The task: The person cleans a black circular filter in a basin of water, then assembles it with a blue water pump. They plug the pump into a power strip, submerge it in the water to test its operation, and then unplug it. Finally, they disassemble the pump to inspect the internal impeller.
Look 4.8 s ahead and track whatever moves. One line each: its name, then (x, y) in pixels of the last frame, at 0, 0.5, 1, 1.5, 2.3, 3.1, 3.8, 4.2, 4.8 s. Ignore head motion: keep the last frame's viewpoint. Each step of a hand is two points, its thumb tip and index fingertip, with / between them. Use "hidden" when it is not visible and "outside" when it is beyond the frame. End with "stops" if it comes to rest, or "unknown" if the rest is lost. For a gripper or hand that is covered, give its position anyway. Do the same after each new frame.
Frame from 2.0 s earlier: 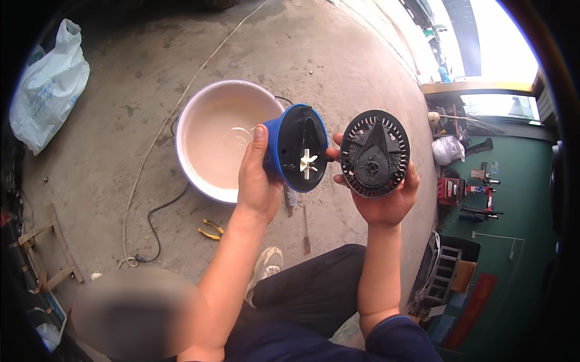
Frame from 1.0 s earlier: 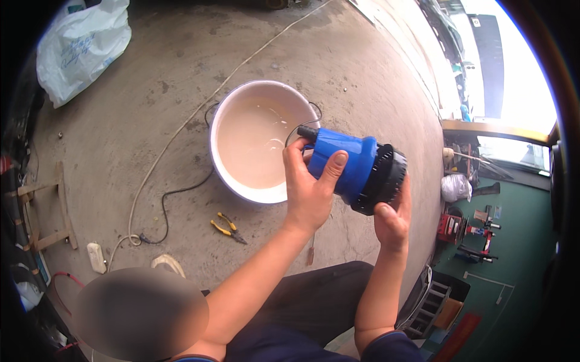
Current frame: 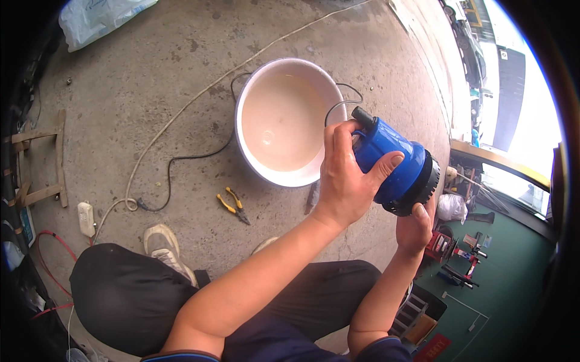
blue water pump: (390, 161) (392, 162) (391, 163) (387, 160) (370, 158) (354, 142) (403, 174) stops
black circular slotted filter cover: (420, 187) (420, 188) (421, 187) (417, 185) (403, 182) (391, 175) (427, 198) (432, 197) (433, 197)
left hand: (402, 158)/(361, 125) (401, 159)/(363, 125) (401, 164)/(365, 126) (390, 158)/(361, 127) (372, 148)/(354, 129) (360, 135)/(355, 130) (411, 185)/(384, 140) (419, 178)/(384, 142) (419, 180)/(390, 140)
right hand: (421, 208)/(420, 166) (420, 206)/(416, 167) (422, 203)/(419, 166) (407, 203)/(420, 162) (378, 200)/(424, 155) (363, 206)/(415, 152) (433, 213)/(423, 160) (443, 211)/(428, 161) (449, 214)/(437, 164)

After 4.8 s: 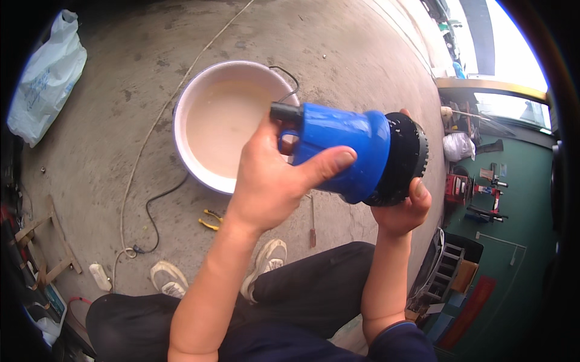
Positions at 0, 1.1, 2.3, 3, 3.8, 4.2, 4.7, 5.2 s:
blue water pump: (340, 149) (323, 148) (381, 175) (387, 180) (384, 176) (380, 174) (384, 175) (383, 184)
black circular slotted filter cover: (401, 160) (412, 174) (439, 186) (450, 186) (444, 185) (442, 183) (441, 187) (442, 197)
left hand: (356, 154)/(317, 112) (328, 145)/(304, 105) (390, 210)/(345, 125) (400, 221)/(351, 129) (395, 217)/(349, 124) (394, 213)/(344, 123) (384, 217)/(343, 125) (383, 230)/(343, 129)
right hand: (423, 181)/(400, 115) (449, 205)/(408, 114) (456, 214)/(437, 138) (465, 215)/(446, 139) (459, 206)/(439, 136) (453, 204)/(438, 136) (452, 208)/(441, 139) (453, 232)/(448, 145)

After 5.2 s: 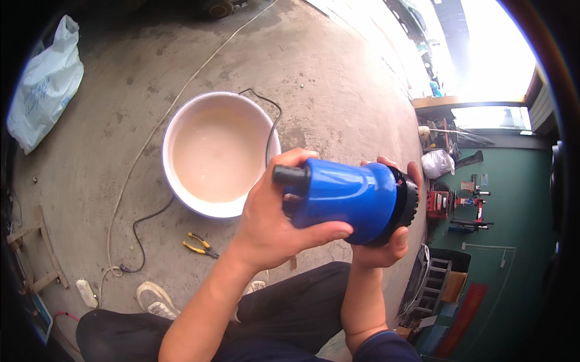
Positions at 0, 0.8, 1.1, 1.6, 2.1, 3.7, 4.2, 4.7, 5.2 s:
blue water pump: (344, 199) (358, 234) (354, 227) (340, 209) (341, 203) (294, 181) (273, 190) (276, 193) (249, 183)
black circular slotted filter cover: (402, 205) (420, 244) (415, 239) (399, 218) (392, 201) (369, 193) (366, 195) (377, 206) (369, 197)
left hand: (348, 238)/(309, 155) (337, 287)/(342, 190) (338, 281)/(335, 181) (340, 256)/(314, 167) (339, 236)/(311, 168) (275, 184)/(279, 149) (227, 183)/(261, 154) (222, 182)/(262, 154) (222, 168)/(252, 152)
right hand: (411, 233)/(408, 160) (393, 321)/(432, 202) (398, 308)/(417, 192) (413, 257)/(387, 169) (399, 218)/(384, 161) (416, 178)/(374, 147) (412, 178)/(371, 147) (422, 185)/(383, 150) (413, 181)/(373, 151)

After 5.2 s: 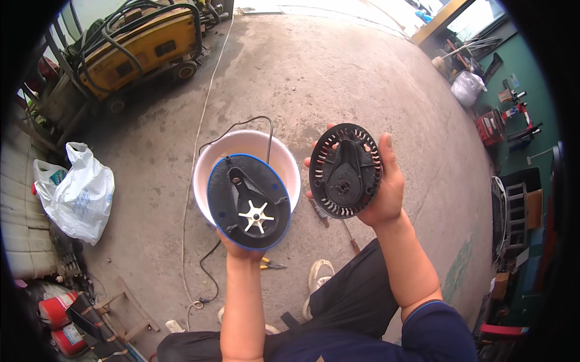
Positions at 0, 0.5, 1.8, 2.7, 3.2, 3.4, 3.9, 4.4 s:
blue water pump: (249, 202) (254, 202) (274, 188) (284, 193) (293, 190) (291, 189) (295, 189) (299, 188)
black circular slotted filter cover: (345, 171) (327, 182) (320, 172) (339, 179) (345, 169) (345, 168) (350, 166) (349, 171)
left hand: (224, 200)/(242, 179) (218, 202)/(243, 174) (230, 195)/(265, 170) (278, 195)/(280, 177) (284, 192)/(288, 176) (282, 192)/(286, 175) (292, 196)/(282, 175) (300, 200)/(284, 179)
right hand: (385, 133)/(329, 129) (338, 163)/(328, 141) (345, 170)/(309, 143) (364, 177)/(330, 143) (353, 182)/(338, 135) (351, 185)/(342, 131) (359, 179)/(342, 129) (356, 176)/(344, 129)

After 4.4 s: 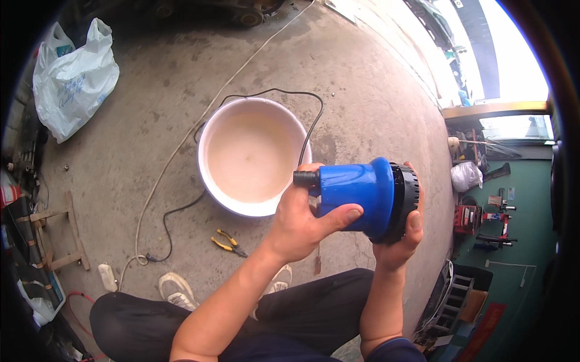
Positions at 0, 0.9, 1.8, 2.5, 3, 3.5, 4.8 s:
blue water pump: (356, 196) (357, 200) (346, 204) (359, 202) (362, 201) (351, 198) (291, 178)
black circular slotted filter cover: (402, 203) (402, 204) (391, 211) (405, 208) (411, 205) (394, 201) (311, 189)
left hand: (360, 209)/(336, 178) (360, 217)/(332, 176) (354, 210)/(335, 184) (366, 216)/(339, 179) (367, 223)/(336, 176) (356, 211)/(328, 178) (287, 176)/(309, 164)
right hand: (421, 213)/(406, 164) (415, 211)/(402, 162) (404, 213)/(391, 163) (425, 201)/(396, 161) (428, 204)/(402, 159) (405, 196)/(384, 156) (325, 202)/(334, 179)

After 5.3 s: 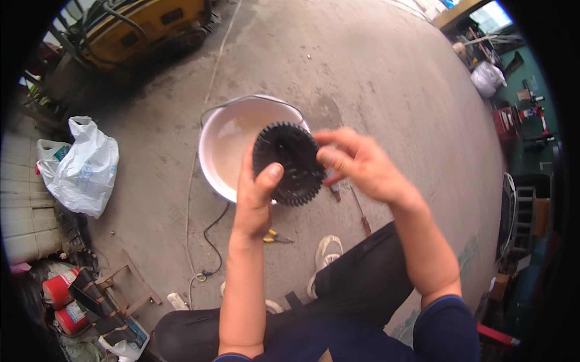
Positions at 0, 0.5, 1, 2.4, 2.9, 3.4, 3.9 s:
blue water pump: (263, 163) (258, 166) (278, 178) (275, 183) (266, 182) (265, 186) (275, 181)
black circular slotted filter cover: (288, 164) (235, 179) (283, 182) (287, 186) (293, 187) (293, 187) (279, 187)
small silver screw: hidden (342, 187) (363, 172) (316, 185) (319, 186) (321, 185) (304, 187)
left hand: (281, 167)/(277, 134) (232, 175)/(234, 159) (279, 181)/(270, 166) (271, 186)/(267, 164) (280, 186)/(262, 165) (283, 189)/(262, 166) (269, 188)/(261, 169)
right hand: (327, 153)/(322, 136) (349, 193)/(349, 188) (362, 173)/(362, 168) (327, 191)/(327, 186) (331, 189)/(328, 182) (331, 192)/(332, 183) (397, 144)/(395, 143)

